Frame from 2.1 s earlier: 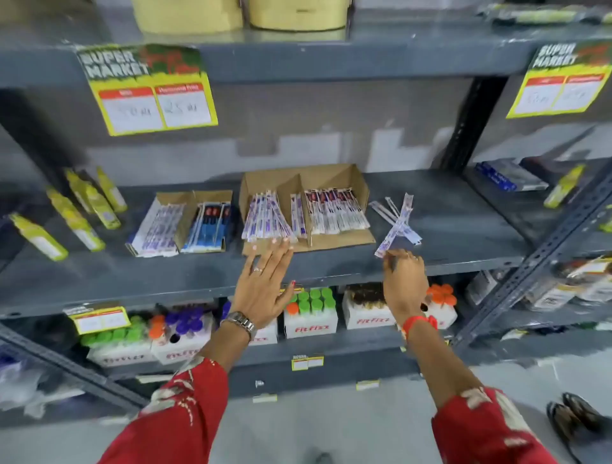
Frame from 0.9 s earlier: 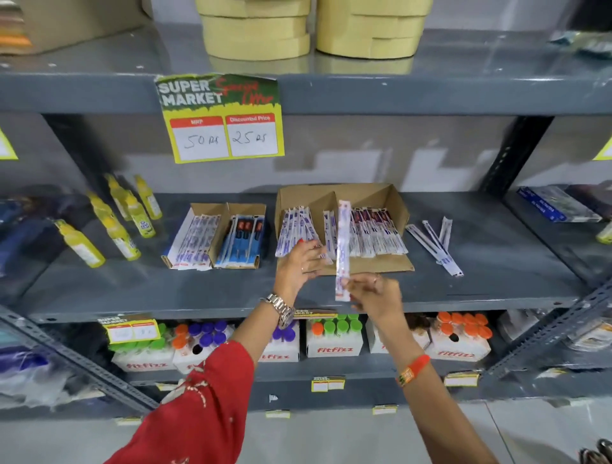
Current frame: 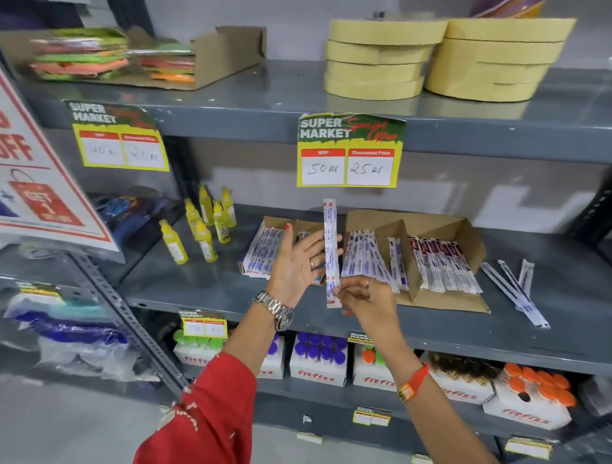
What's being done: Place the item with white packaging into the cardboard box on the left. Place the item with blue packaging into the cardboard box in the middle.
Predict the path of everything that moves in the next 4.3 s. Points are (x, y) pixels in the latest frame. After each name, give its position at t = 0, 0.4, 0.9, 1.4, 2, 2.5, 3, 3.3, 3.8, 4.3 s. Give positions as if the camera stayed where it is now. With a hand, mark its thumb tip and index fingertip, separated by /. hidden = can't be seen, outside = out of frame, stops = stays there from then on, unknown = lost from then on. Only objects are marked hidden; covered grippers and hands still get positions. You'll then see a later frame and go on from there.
wide white pen packet: (331, 254) (289, 239) (273, 251) stops
blue pen packet: (514, 295) (514, 295) (514, 295) (514, 295) (514, 295) (512, 288) (499, 267) (429, 276) (398, 243) (358, 240)
left hand: (294, 226)/(331, 232) (257, 270)/(248, 253) (249, 302)/(243, 280) (284, 298)/(272, 273) (448, 343)/(438, 306) (453, 352)/(443, 316) (452, 315)/(445, 297) (400, 257)/(420, 265) (367, 226)/(402, 236) (323, 251)/(323, 238)
right hand: (334, 290)/(336, 284) (290, 259)/(292, 255) (275, 248)/(269, 252) (343, 271)/(340, 269) (533, 320)/(522, 313) (541, 319)/(540, 313) (515, 301)/(509, 297) (435, 312)/(438, 310) (404, 282)/(402, 274) (361, 270)/(362, 264)

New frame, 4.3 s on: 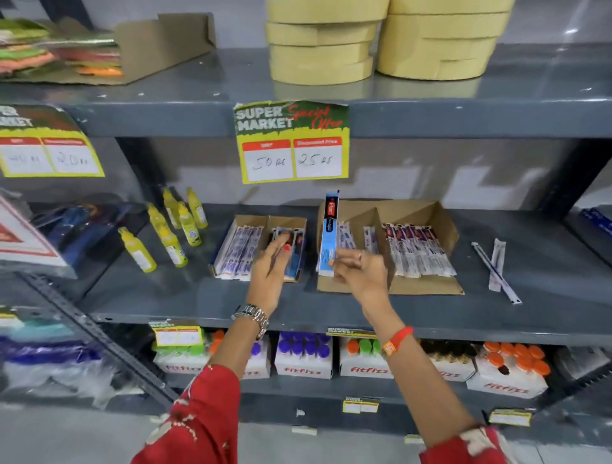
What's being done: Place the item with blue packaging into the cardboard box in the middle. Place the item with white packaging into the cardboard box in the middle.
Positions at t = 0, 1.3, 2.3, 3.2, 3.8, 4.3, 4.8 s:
blue pen packet: (329, 233) (281, 254) stops
thin white and purple pen packet: (496, 273) (496, 273) (496, 267) (378, 245) (342, 241) (346, 247) hidden
left hand: (290, 248)/(291, 235) (256, 300)/(247, 276) (402, 321)/(387, 288) (340, 225)/(375, 232) (334, 261)/(328, 247) (337, 315)/(331, 282) (351, 308)/(346, 275)
right hand: (332, 264)/(333, 257) (361, 259)/(359, 252) (518, 296)/(518, 297) (392, 297)/(390, 275) (358, 281)/(353, 275) (353, 262)/(351, 263) (434, 259)/(430, 257)

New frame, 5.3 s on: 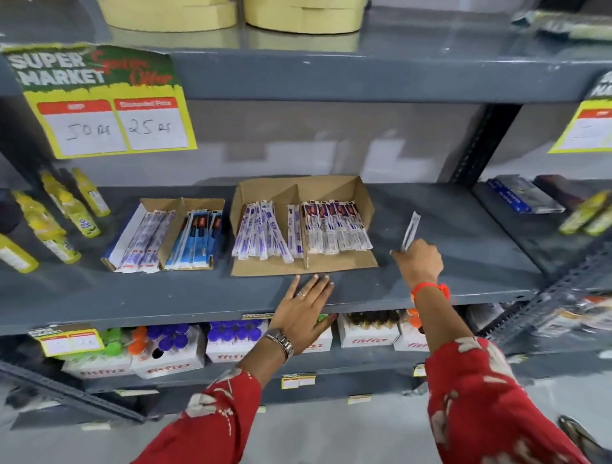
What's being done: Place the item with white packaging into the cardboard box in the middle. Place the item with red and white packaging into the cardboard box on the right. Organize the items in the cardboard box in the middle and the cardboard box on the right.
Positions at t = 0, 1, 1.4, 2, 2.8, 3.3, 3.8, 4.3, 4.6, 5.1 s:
red and white pen packet: (409, 234) (310, 237) (287, 201) (280, 226) (327, 227) hidden hidden hidden hidden hidden
left hand: (336, 312)/(331, 278) (282, 227)/(313, 232) (235, 182)/(285, 188) (244, 213)/(279, 215) (260, 300)/(255, 268) (247, 296)/(244, 265) (231, 302)/(228, 269) stops
right hand: (393, 250)/(410, 253) (314, 279)/(312, 273) (287, 251)/(282, 244) (285, 268)/(282, 260) (328, 243)/(325, 238) (307, 223)/(305, 219) (254, 249)/(255, 242) (250, 241)/(262, 241) (247, 236)/(264, 229) (246, 241)/(261, 237)

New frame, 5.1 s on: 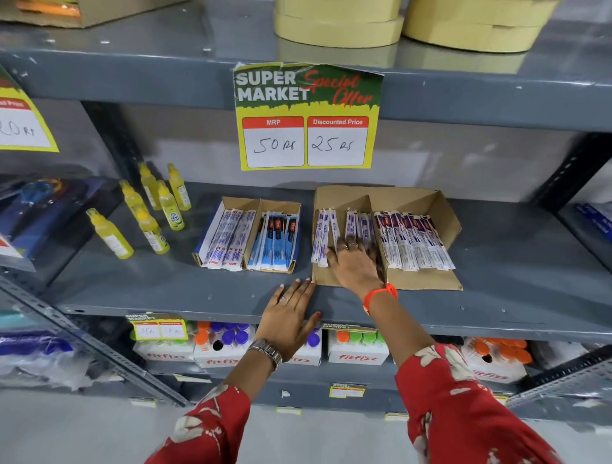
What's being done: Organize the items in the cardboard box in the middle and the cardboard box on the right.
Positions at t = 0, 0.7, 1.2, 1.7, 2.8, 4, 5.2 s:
left hand: (319, 309)/(312, 277) (320, 310)/(313, 277) (320, 310)/(313, 278) (320, 310)/(313, 277) (343, 290)/(334, 256) (275, 265)/(256, 243) (297, 304)/(292, 276)
right hand: (328, 249)/(338, 245) (329, 250)/(340, 252) (329, 250)/(344, 239) (331, 243)/(340, 251) (332, 243)/(349, 236) (398, 268)/(393, 249) (324, 243)/(330, 237)

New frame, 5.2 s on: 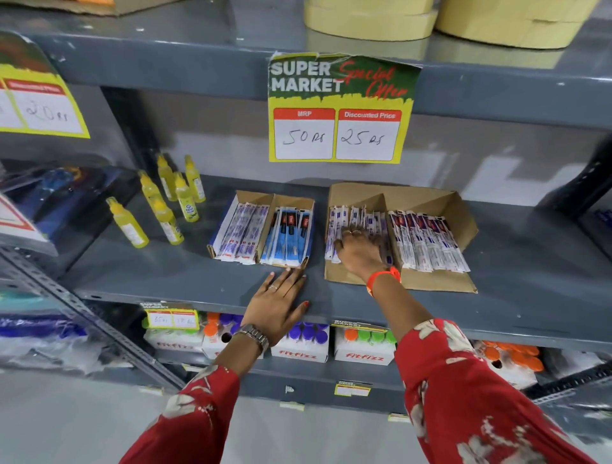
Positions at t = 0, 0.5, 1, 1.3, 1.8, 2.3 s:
left hand: (310, 300)/(304, 272) (306, 299)/(303, 270) (293, 290)/(291, 264) (251, 267)/(235, 242) (257, 271)/(243, 244) (248, 278)/(231, 250)
right hand: (337, 240)/(343, 235) (343, 234)/(351, 223) (386, 235)/(380, 212) (416, 260)/(411, 249) (408, 249)/(410, 235) (271, 273)/(288, 267)

